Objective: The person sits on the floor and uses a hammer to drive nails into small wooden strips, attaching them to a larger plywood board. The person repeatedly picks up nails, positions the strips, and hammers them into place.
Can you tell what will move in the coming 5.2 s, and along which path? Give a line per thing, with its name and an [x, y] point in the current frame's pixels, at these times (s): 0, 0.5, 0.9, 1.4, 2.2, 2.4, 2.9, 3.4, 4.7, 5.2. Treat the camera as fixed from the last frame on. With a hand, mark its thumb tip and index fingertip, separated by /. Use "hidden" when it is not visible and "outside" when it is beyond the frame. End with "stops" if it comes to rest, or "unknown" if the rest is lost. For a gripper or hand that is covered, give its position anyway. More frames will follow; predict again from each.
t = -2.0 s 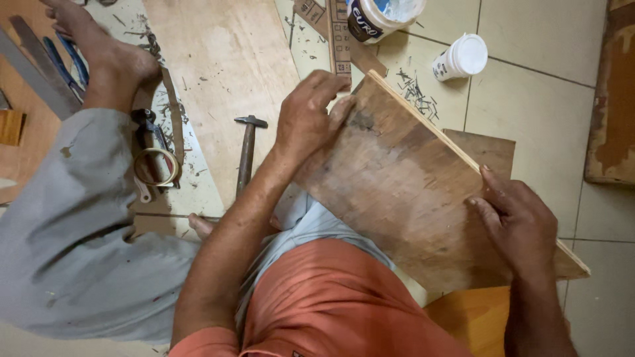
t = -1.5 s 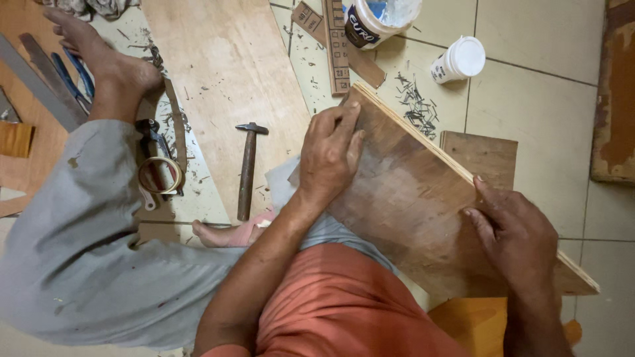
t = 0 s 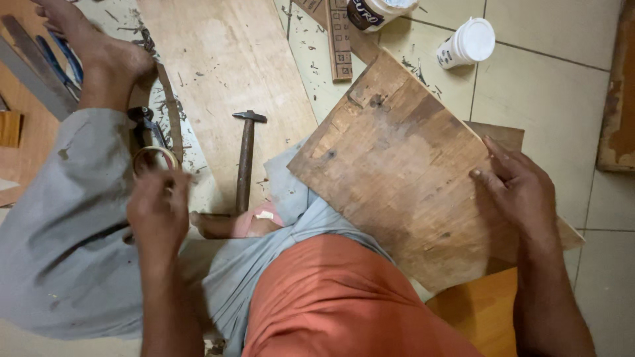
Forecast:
plywood board: [417, 174] [418, 175] [419, 180] [417, 181] [398, 163] [359, 163] [339, 155] [338, 156] [349, 145] [348, 145]
wooden strip with printed symbols: [339, 38] [339, 38] [339, 38] [339, 38] [339, 38] [339, 38] [344, 1] [323, 2] [205, 108] [213, 120]
thin wood veneer splinter: [254, 102] [180, 43] stops
left hand: [183, 180]/[180, 179] [321, 123]/[315, 110] [335, 109]/[331, 107] [306, 118]/[304, 109] [282, 166]/[280, 164] [259, 194]/[264, 194] [251, 195]/[252, 194] [257, 193]/[246, 180] [225, 147]/[228, 142] [231, 156]/[233, 150]
right hand: [473, 176]/[489, 139] [475, 186]/[489, 147] [471, 192]/[485, 155] [468, 189]/[480, 154] [435, 138]/[437, 111] [383, 115]/[377, 94] [320, 75]/[326, 60] [314, 45]/outside [335, 156]/[334, 137] [449, 183]/[444, 180]

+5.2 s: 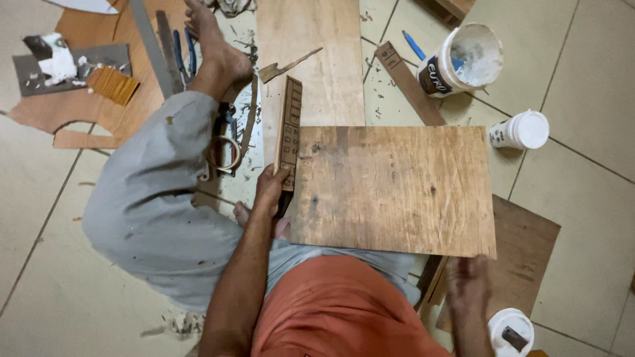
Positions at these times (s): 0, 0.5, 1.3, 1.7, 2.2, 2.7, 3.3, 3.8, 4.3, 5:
plywood board: [392, 190] [393, 189] [396, 147] [366, 87] [337, 65] [334, 67] [335, 68] [347, 61] [335, 76] [333, 68]
wooden strip with printed symbols: [290, 134] [289, 132] [271, 135] [267, 150] [281, 148] [286, 149] [278, 167] [296, 155] hidden hidden
left hand: [288, 168]/[290, 164] [294, 173]/[291, 163] [294, 178]/[287, 168] [290, 196]/[285, 188] [296, 202]/[292, 195] [293, 203]/[289, 195] [239, 219]/[234, 204] [268, 167]/[272, 158] [294, 133]/[293, 121] [288, 126]/[285, 113]
right hand: [481, 254]/[476, 250] [428, 240]/[427, 232] [442, 181]/[437, 181] [424, 66]/[419, 60] [386, 6]/[379, 7] [371, 93]/[390, 76] [368, 126]/[366, 128] [410, 115]/[401, 104] [388, 130]/[385, 116] [385, 120]/[384, 104]

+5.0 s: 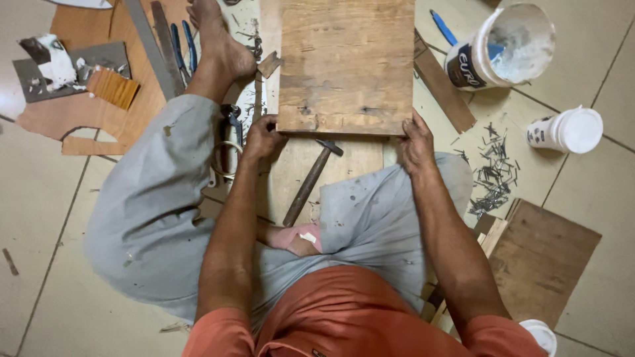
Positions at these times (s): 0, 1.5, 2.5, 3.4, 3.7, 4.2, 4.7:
plywood board: [345, 58] [351, 49] [344, 79] [346, 72] [348, 67] [354, 45] [348, 45]
brown wooden strip with printed end: [442, 84] [442, 84] [442, 84] [442, 84] [442, 84] [430, 74] [464, 107]
left hand: [294, 127]/[290, 112] [273, 116]/[277, 124] [287, 117]/[286, 122] [288, 118]/[291, 125] [289, 117]/[289, 125] [288, 119]/[284, 125] [291, 124]/[285, 117]
right hand: [403, 118]/[403, 98] [388, 129]/[394, 121] [396, 125]/[399, 117] [399, 121]/[402, 115] [397, 120]/[400, 115] [451, 104]/[458, 87] [470, 143]/[480, 129]

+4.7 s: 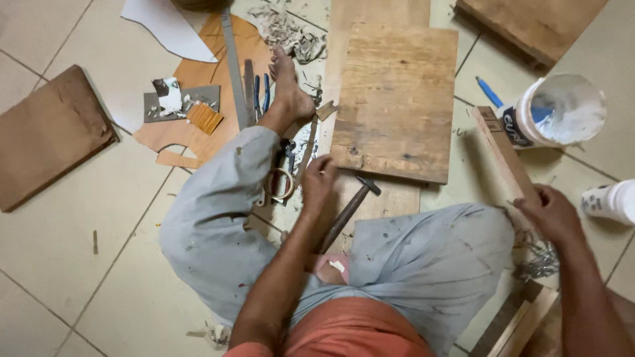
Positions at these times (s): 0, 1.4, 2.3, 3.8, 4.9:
plywood board: [395, 102] [399, 99] [399, 98] [397, 134] [392, 108]
brown wooden strip with printed end: [508, 167] [329, 79] [334, 77] hidden [325, 79]
left hand: [337, 162]/[333, 156] [314, 121]/[309, 114] [329, 78]/[324, 52] [342, 154]/[338, 155] [335, 153]/[328, 150]
right hand: [513, 201]/[526, 190] [426, 138]/[453, 133] [427, 139]/[457, 132] [439, 170]/[443, 174] [438, 167]/[440, 172]

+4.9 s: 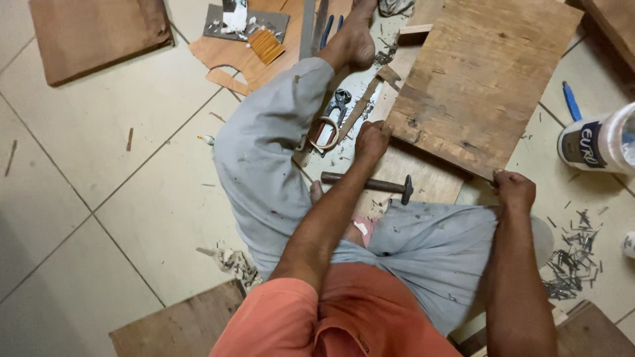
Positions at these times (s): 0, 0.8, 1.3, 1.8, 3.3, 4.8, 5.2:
plywood board: [481, 84] [473, 95] [473, 93] [475, 91] [466, 110] stops
left hand: [397, 118]/[388, 114] [397, 137]/[394, 122] [409, 130]/[396, 121] [409, 130]/[397, 121] [414, 132]/[405, 123] stops
right hand: [493, 164]/[493, 170] [497, 163]/[495, 169] [499, 162]/[496, 170] [500, 165]/[498, 170] [519, 183]/[500, 172] [509, 182]/[487, 169] [518, 191]/[489, 168]

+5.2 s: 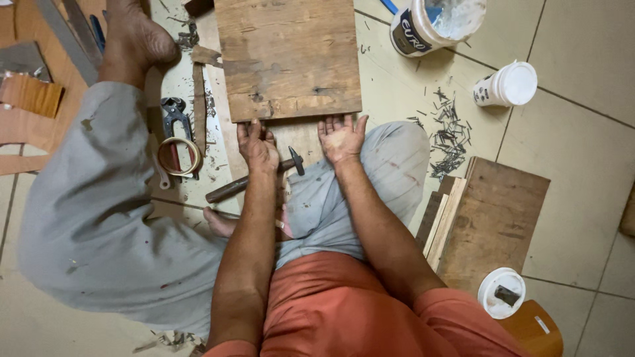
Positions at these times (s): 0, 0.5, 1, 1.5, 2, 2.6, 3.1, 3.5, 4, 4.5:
right hand: [374, 104]/[344, 94] [361, 98]/[344, 96] [376, 74]/[358, 72] [374, 72]/[362, 74] [375, 73]/[365, 74] [380, 93]/[356, 90] [380, 107]/[343, 99] [377, 110]/[344, 99] [352, 97]/[343, 99] [352, 95]/[341, 98]

